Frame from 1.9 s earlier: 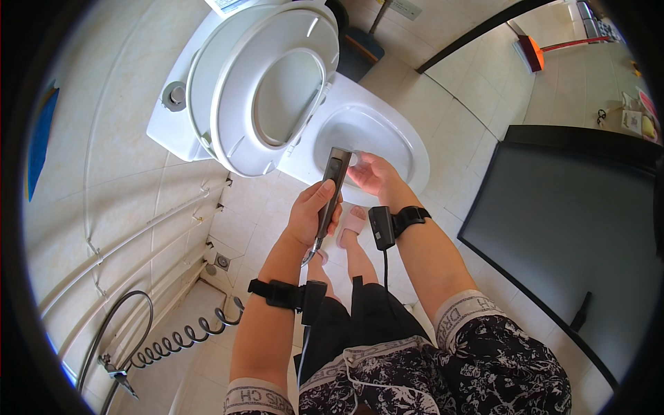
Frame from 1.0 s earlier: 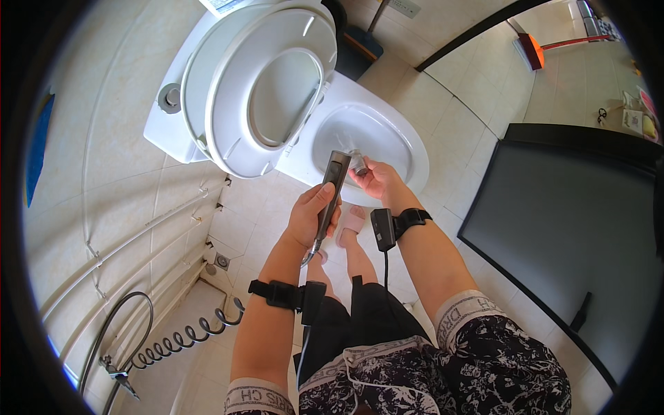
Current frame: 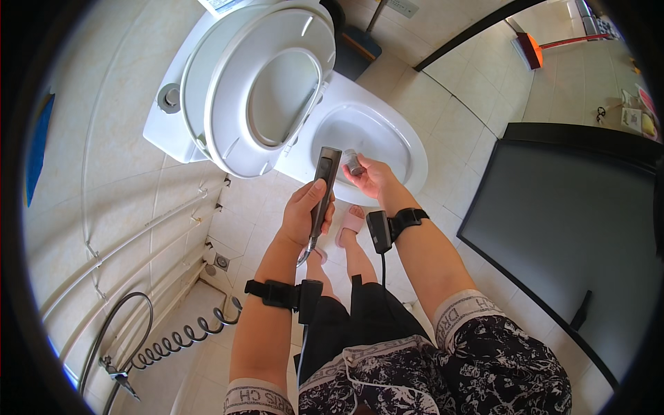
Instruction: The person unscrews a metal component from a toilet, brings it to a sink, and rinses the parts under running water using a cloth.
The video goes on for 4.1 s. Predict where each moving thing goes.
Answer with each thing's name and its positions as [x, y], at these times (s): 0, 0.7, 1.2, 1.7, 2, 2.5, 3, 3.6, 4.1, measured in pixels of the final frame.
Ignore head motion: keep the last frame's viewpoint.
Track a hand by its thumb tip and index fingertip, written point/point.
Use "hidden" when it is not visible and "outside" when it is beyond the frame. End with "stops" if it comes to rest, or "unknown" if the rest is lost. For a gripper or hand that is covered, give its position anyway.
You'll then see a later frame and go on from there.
gray handheld bidet sprayer: [324, 187] [330, 187] [321, 185] [298, 231] [318, 265] [359, 322] [381, 316] [338, 328] [342, 343]
perforated metal filter cylinder: [353, 163] [354, 157] [352, 160] [397, 177] [428, 231] [440, 298] [454, 305] [454, 293] [452, 292]
left hand: [319, 177]/[330, 199] [323, 179]/[334, 200] [317, 177]/[328, 198] [302, 240]/[293, 244] [320, 277]/[310, 273] [357, 334]/[350, 323] [380, 329]/[370, 322] [343, 338]/[334, 333] [344, 355]/[337, 350]
right hand: [358, 152]/[353, 155] [351, 147]/[344, 153] [353, 167]/[358, 152] [394, 184]/[403, 171] [419, 237]/[434, 227] [431, 301]/[448, 298] [447, 307]/[463, 304] [447, 295]/[463, 290] [445, 295]/[460, 289]

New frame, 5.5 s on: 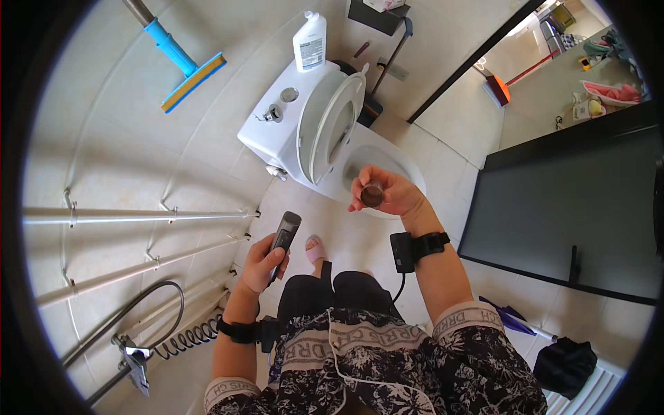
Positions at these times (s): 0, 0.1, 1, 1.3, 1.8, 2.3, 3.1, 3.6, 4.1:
gray handheld bidet sprayer: [282, 241] [280, 232] [365, 178] [368, 176] [368, 182] [284, 210] [243, 211] [300, 176] [366, 176]
perforated metal filter cylinder: [371, 194] [364, 186] [376, 167] [379, 166] [377, 172] [342, 148] [265, 138] stops
chrome drain core: [273, 113] [273, 113] [273, 113] [273, 113] [273, 113] [273, 113] [275, 114] [396, 133] [385, 172]
left hand: [282, 250]/[287, 254] [279, 240]/[286, 245] [363, 172]/[369, 189] [367, 172]/[373, 188] [368, 178]/[373, 193] [290, 213]/[289, 226] [243, 214]/[251, 227] [299, 175]/[308, 191] [365, 169]/[370, 187]
right hand: [386, 197]/[367, 184] [376, 188]/[359, 174] [375, 174]/[376, 162] [377, 173]/[377, 161] [381, 167]/[376, 176] [342, 156]/[344, 145] [281, 126]/[283, 106] [388, 145]/[396, 130] [383, 184]/[387, 164]

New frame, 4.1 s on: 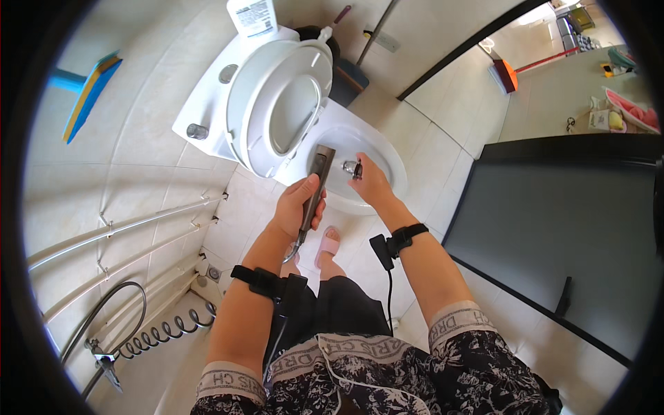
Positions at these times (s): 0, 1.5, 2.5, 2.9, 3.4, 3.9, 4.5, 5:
gray handheld bidet sprayer: [315, 183] [319, 189] [313, 185] [311, 190] [299, 188] [279, 182] [248, 165] [231, 146]
chrome drain core: [353, 168] [354, 167] [353, 165] [363, 164] [315, 199] [298, 187] [273, 170] [266, 155]
left hand: [313, 174]/[322, 197] [314, 179]/[326, 199] [312, 178]/[323, 198] [314, 185]/[316, 201] [305, 202]/[289, 184] [291, 199]/[269, 174] [266, 182]/[244, 157] [257, 156]/[241, 143]
right hand: [351, 181]/[358, 156] [362, 156]/[350, 176] [349, 176]/[356, 160] [358, 175]/[367, 155] [326, 186]/[316, 190] [293, 184]/[275, 187] [272, 183]/[258, 193] [300, 179]/[302, 173]

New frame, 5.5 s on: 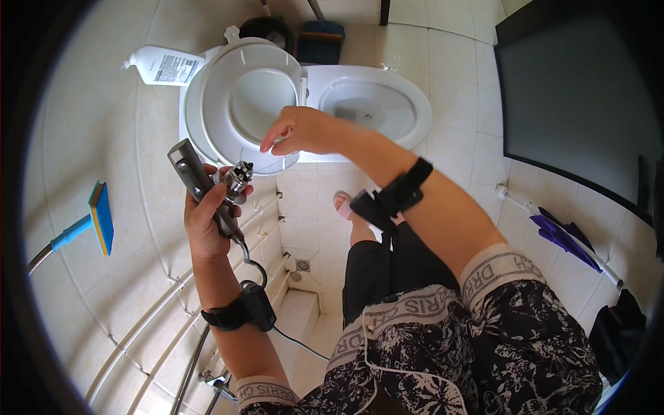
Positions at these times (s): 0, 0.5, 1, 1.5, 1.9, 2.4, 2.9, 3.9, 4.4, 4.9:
gray handheld bidet sprayer: [201, 185] [211, 182] [235, 178] [245, 177] [263, 161] [270, 168] [287, 150] [294, 160] [278, 179] [254, 287]
chrome drain core: [238, 179] [252, 182] [271, 179] [281, 175] [293, 161] [339, 134] [351, 125] [348, 120] [368, 117] [379, 96]
left hand: [221, 185]/[215, 169] [234, 190]/[229, 165] [260, 185]/[251, 169] [274, 181]/[266, 170] [287, 166]/[279, 160] [299, 172]/[286, 175] [309, 145]/[312, 155] [310, 148]/[329, 156] [294, 180]/[303, 185] [266, 292]/[252, 287]
right hand: [280, 158]/[267, 154] [282, 163]/[280, 157] [337, 95]/[334, 97] [338, 130]/[336, 123] [298, 166]/[291, 170] [332, 142]/[331, 136] [344, 142]/[349, 131] [342, 133]/[354, 116] [369, 129]/[368, 105] [367, 110]/[376, 88]

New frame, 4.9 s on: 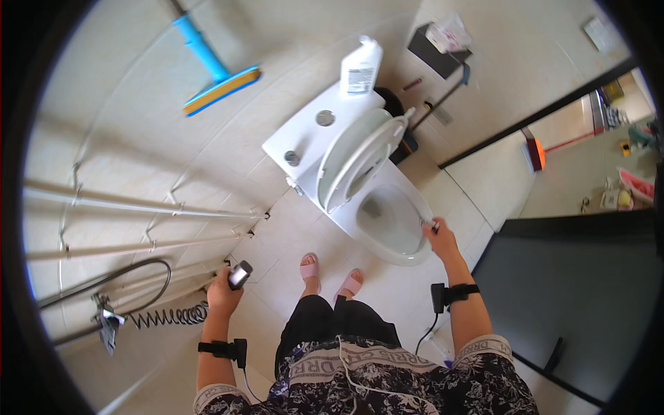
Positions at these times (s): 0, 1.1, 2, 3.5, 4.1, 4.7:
gray handheld bidet sprayer: [238, 277] [99, 364] [102, 351] [110, 332] stops
perforated metal filter cylinder: [293, 158] [293, 158] [293, 158] [304, 167] [383, 228] [480, 282]
chrome drain core: [432, 225] [396, 194] [392, 191] [420, 223] [419, 243] [490, 289]
left hand: [239, 288]/[230, 275] [99, 357]/[95, 357] [105, 347]/[102, 344] [297, 169]/[298, 155] [368, 228]/[377, 206] [460, 280]/[476, 257]
right hand: [421, 228]/[431, 219] [390, 205]/[398, 185] [388, 198]/[396, 181] [411, 228]/[434, 213] [402, 269]/[437, 229] [476, 303]/[501, 269]

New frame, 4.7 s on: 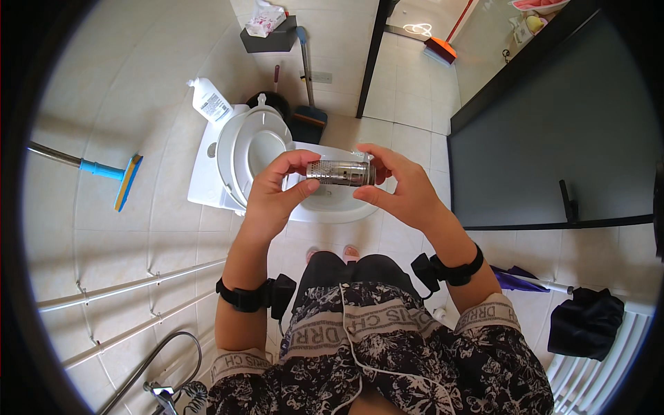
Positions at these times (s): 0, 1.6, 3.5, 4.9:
perforated metal filter cylinder: [332, 173] [505, 141] [456, 62] [431, 86]
chrome drain core: [364, 173] [506, 146] [453, 61] [436, 77]
left hand: [317, 185]/[315, 158] [501, 142]/[506, 133] [449, 77]/[452, 71] [359, 166]/[349, 158]
right hand: [358, 194]/[363, 149] [515, 132]/[503, 148] [451, 47]/[445, 56] [428, 59]/[435, 81]

